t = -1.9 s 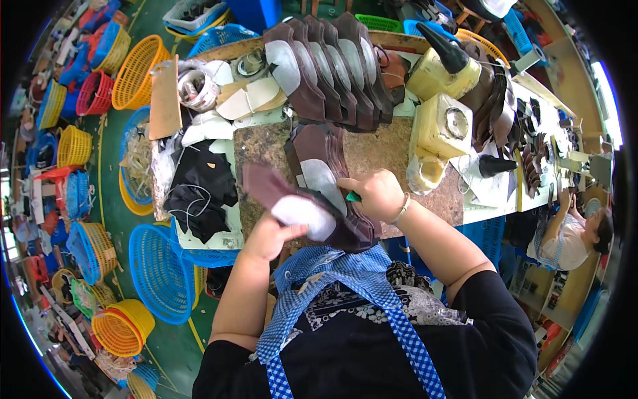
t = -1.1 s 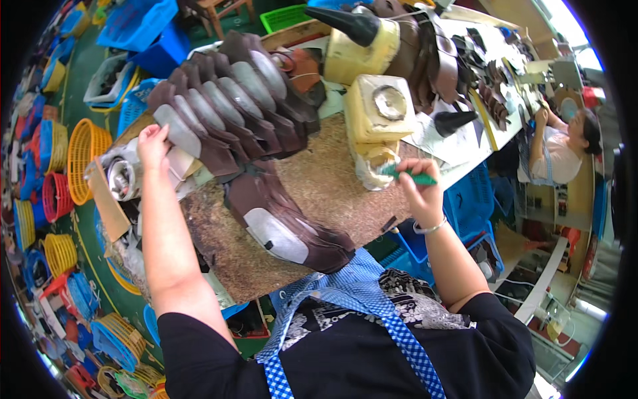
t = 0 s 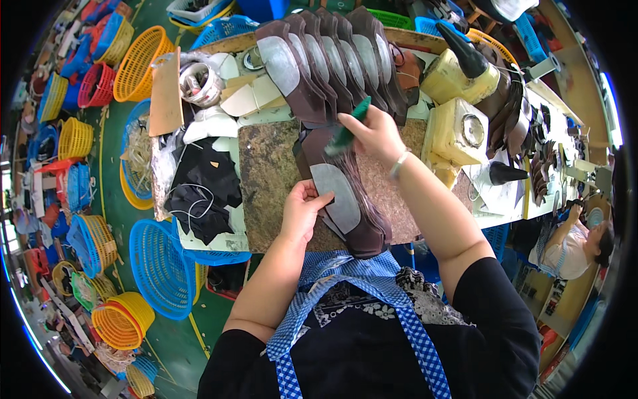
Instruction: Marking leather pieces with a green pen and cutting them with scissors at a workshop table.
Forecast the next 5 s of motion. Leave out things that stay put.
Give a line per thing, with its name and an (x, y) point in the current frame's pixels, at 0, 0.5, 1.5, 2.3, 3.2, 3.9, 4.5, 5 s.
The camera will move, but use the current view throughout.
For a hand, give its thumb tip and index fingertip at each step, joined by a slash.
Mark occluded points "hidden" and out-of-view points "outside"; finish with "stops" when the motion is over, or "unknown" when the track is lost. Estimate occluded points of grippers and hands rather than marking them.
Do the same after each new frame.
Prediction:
green-handled glue brush: (349, 126) (401, 211) (359, 204) (422, 216) (367, 156) (383, 197) (374, 182) (366, 206)
brown leather piece with gray patch: (341, 194) (341, 194) (325, 213) (267, 68) stops
left hand: (332, 194)/(322, 186) (329, 190)/(320, 184) (328, 226)/(325, 204) (247, 59)/(245, 48) (335, 198)/(318, 186) (339, 198)/(326, 191) (330, 191)/(324, 187) (311, 175)/(316, 189)
right hand: (341, 119)/(355, 127) (393, 214)/(401, 209) (365, 209)/(350, 196) (409, 214)/(418, 211) (359, 160)/(366, 154) (376, 195)/(384, 194) (371, 179)/(379, 179) (356, 209)/(365, 200)

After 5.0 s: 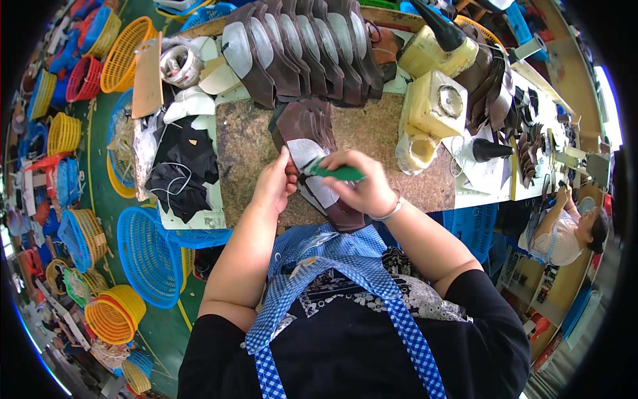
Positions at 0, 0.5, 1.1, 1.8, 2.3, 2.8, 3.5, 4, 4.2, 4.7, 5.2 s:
green-handled glue brush: (337, 173) (398, 176) (358, 177) (430, 153) (317, 131) (318, 119) (367, 195) (339, 210) (360, 177) (365, 178) (444, 168)
brown leather piece with gray patch: (317, 168) (298, 169) (212, 103) (232, 56) stops
brown leather piece with gray patch: hidden (315, 178) (315, 178) (315, 178) (315, 178) (315, 178) (315, 178) (315, 178) (303, 181) (210, 137) (216, 66)
left hand: (285, 148)/(291, 162) (311, 186)/(310, 162) (192, 108)/(185, 85) (208, 77)/(214, 78) (306, 184)/(297, 181) (310, 181)/(301, 178) (304, 175)/(300, 170) (299, 172)/(304, 175) (304, 186)/(305, 175) (199, 148)/(183, 121) (196, 60)/(197, 54)
right hand: (327, 176)/(336, 167) (381, 170)/(383, 163) (357, 179)/(346, 162) (423, 151)/(432, 152) (310, 135)/(320, 127) (307, 124)/(324, 121) (358, 199)/(366, 190) (332, 212)/(338, 203) (347, 175)/(342, 164) (358, 180)/(353, 164) (443, 162)/(447, 165)

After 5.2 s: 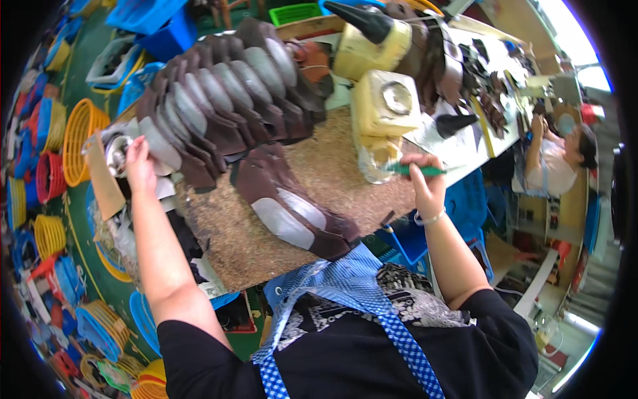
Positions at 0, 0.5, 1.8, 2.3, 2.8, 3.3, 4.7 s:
green-handled glue brush: (415, 171) (403, 168) (354, 237) (308, 217) (327, 212) (358, 210) (268, 142)
brown leather piece with gray patch: (286, 218) (286, 218) (286, 218) (286, 218) (276, 246) (155, 157) (155, 154)
left hand: (144, 142)/(143, 134) (271, 227)/(269, 227) (280, 218)/(275, 217) (268, 217)/(273, 214) (293, 270)/(285, 244) (142, 161)/(133, 148) (295, 208)/(279, 206)
right hand: (411, 164)/(417, 166) (400, 154)/(404, 162) (347, 242)/(350, 232) (299, 226)/(301, 216) (331, 212)/(311, 200) (348, 209)/(341, 198) (253, 143)/(276, 142)

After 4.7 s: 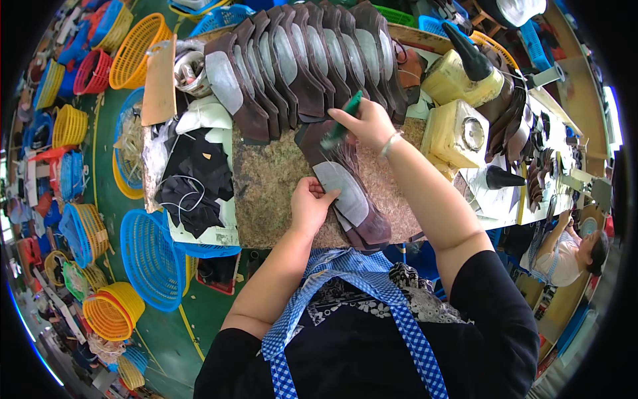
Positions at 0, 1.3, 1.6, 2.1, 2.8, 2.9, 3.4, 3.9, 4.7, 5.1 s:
green-handled glue brush: (343, 119) (403, 186) (361, 189) (403, 206) (470, 189) (442, 186) (360, 142) (381, 212) (381, 203) (400, 195)
brown leather piece with gray patch: (346, 191) (342, 194) (293, 223) (213, 93) stops
left hand: (338, 190)/(323, 183) (332, 196)/(330, 181) (295, 246)/(293, 211) (201, 85)/(195, 59) (294, 166)/(285, 159) (329, 195)/(313, 186) (335, 191)/(321, 186) (336, 193)/(322, 186) (321, 185)/(319, 187) (339, 195)/(334, 183)
right hand: (331, 113)/(349, 122) (376, 192)/(379, 183) (369, 192)/(356, 182) (394, 202)/(390, 191) (465, 180)/(464, 187) (438, 177)/(441, 183) (350, 143)/(366, 137) (376, 218)/(383, 214) (373, 203)/(380, 200) (387, 193)/(390, 185)

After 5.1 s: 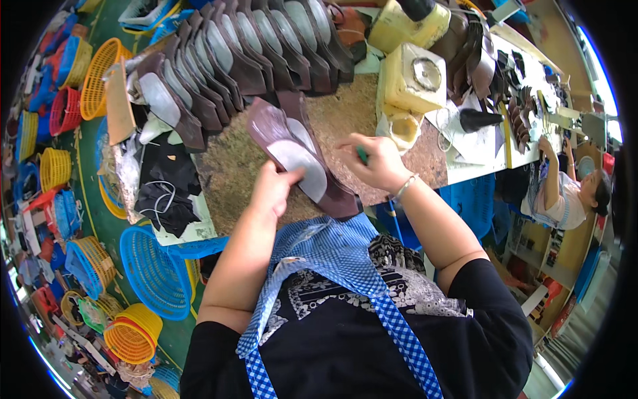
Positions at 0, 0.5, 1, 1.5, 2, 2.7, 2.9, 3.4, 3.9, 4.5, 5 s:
green-handled glue brush: (362, 155) (338, 157) (434, 135) (439, 144) (313, 129) (315, 103) (299, 116) (346, 165) (342, 185) (421, 120) (391, 117)
brown leather piece with gray patch: (302, 165) (179, 170) (154, 106) stops
brown leather piece with gray patch: (302, 133) (302, 133) (302, 133) (305, 153) (311, 168) (311, 168) (311, 168) (311, 168) (311, 168) (309, 167) (218, 199)
left hand: (303, 168)/(297, 157) (180, 186)/(155, 158) (129, 116)/(126, 108) (302, 155)/(301, 155) (308, 171)/(305, 170) (309, 172)/(305, 171) (310, 172)/(305, 170) (304, 167)/(299, 168) (295, 166)/(296, 168) (304, 169)/(303, 161) (208, 212)/(200, 195)
right hand: (348, 155)/(349, 147) (333, 158)/(324, 150) (439, 122)/(443, 124) (441, 122)/(442, 137) (294, 139)/(304, 127) (289, 105)/(307, 100) (274, 119)/(291, 108) (340, 174)/(348, 163) (333, 197)/(340, 184) (408, 124)/(428, 118) (482, 119)/(482, 121)

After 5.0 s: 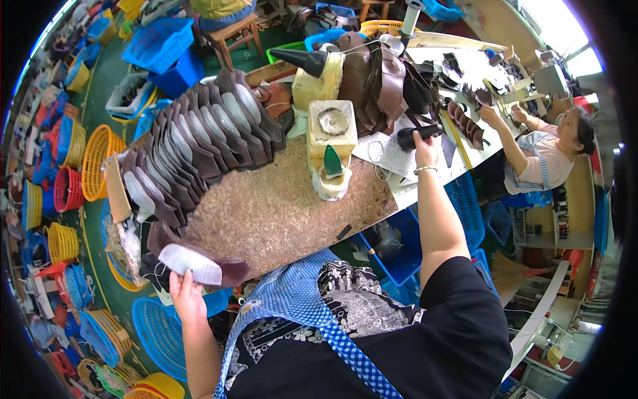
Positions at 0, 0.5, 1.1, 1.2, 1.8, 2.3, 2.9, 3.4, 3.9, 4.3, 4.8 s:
black cone cap: (417, 136) (323, 138) (326, 160) stops
brown leather piece with gray patch: (192, 260) (170, 269) (125, 206) (131, 208) (136, 210) (136, 203) (148, 194) (143, 195) (145, 196) (163, 205) (191, 277)
overlapping stack of brown leather pieces: (199, 142) (199, 142) (199, 142) (199, 142) (203, 159) (197, 154) (211, 144) (203, 148) (206, 149) (224, 141) (200, 174)
left hand: (188, 271)/(181, 259) (163, 278)/(156, 268) (122, 212)/(117, 199) (127, 210)/(120, 202) (153, 235)/(148, 229) (154, 221)/(153, 209) (168, 207)/(167, 200) (161, 206)/(159, 197) (162, 210)/(162, 197) (184, 215)/(184, 192) (228, 266)/(209, 243)
right hand: (414, 131)/(419, 132) (321, 142)/(334, 128) (346, 177)/(356, 161) (303, 187)/(305, 174) (277, 144)/(292, 143) (268, 143)/(256, 139) (252, 152)/(255, 148) (242, 143)/(255, 134) (238, 147)/(254, 130) (257, 118)/(263, 103) (206, 105)/(200, 97)

